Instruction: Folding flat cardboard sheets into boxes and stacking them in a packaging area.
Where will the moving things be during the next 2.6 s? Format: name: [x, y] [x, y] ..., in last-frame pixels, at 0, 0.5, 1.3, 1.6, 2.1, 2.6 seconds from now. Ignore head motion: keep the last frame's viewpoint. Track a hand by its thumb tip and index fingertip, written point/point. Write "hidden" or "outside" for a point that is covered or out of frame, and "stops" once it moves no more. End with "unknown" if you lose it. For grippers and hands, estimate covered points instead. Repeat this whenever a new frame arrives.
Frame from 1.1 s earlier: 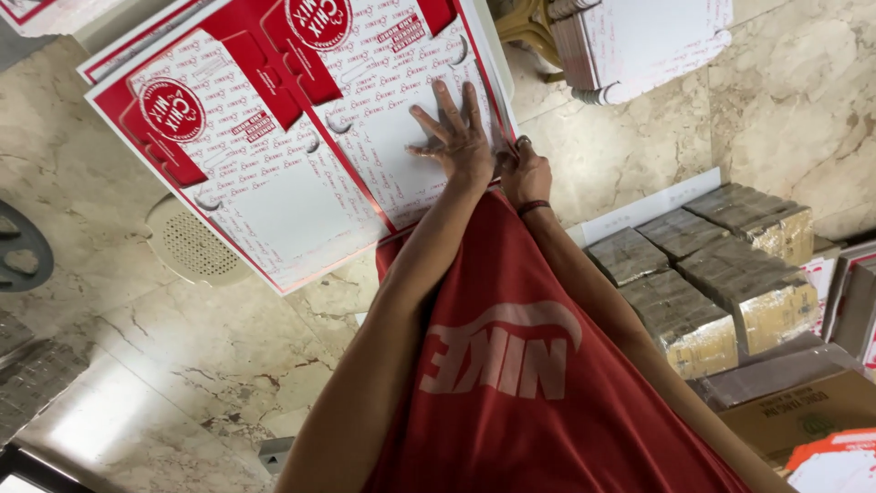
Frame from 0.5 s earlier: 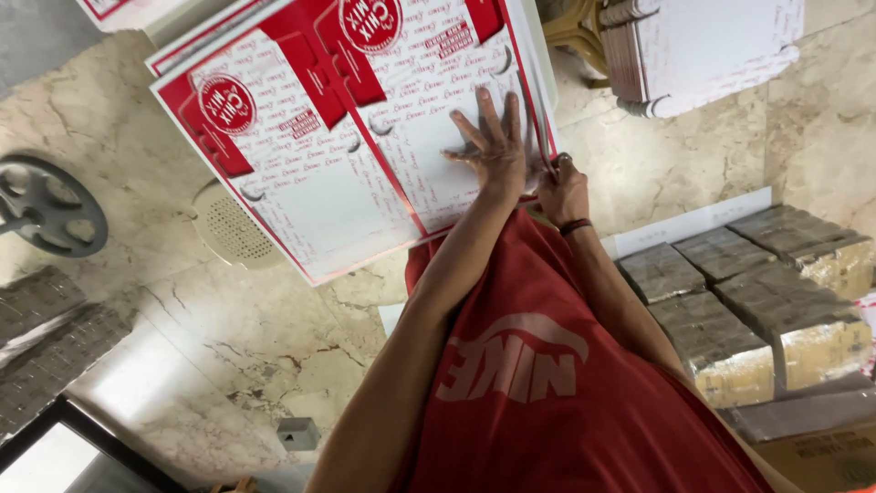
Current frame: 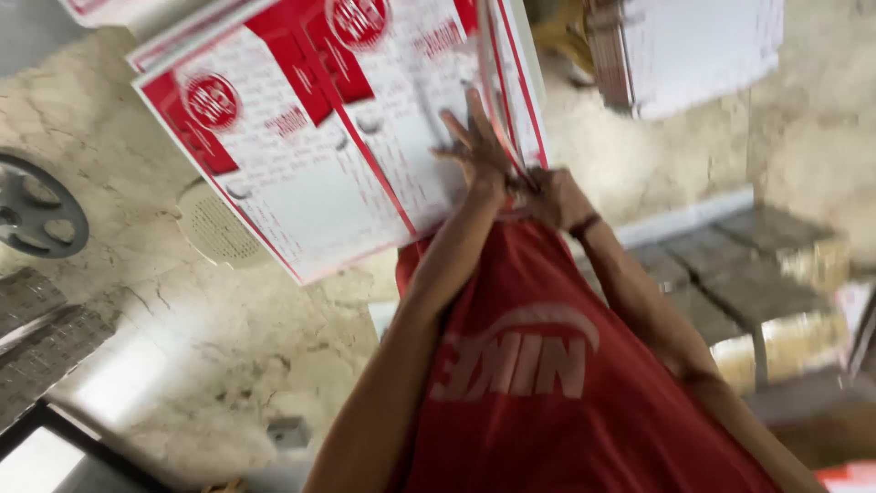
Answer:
red and white printed die-cut cardboard sheets: [348, 120] [344, 147] [348, 155] [349, 146] stops
left hand: [478, 151]/[499, 101] [433, 182]/[473, 140] [403, 196]/[456, 166] [406, 199]/[450, 166] [407, 196]/[454, 165] [403, 179]/[455, 168]
right hand: [520, 184]/[521, 192] [535, 185]/[532, 189] [431, 228]/[432, 247] [420, 231]/[419, 240] [408, 231]/[404, 251] [417, 223]/[414, 220]

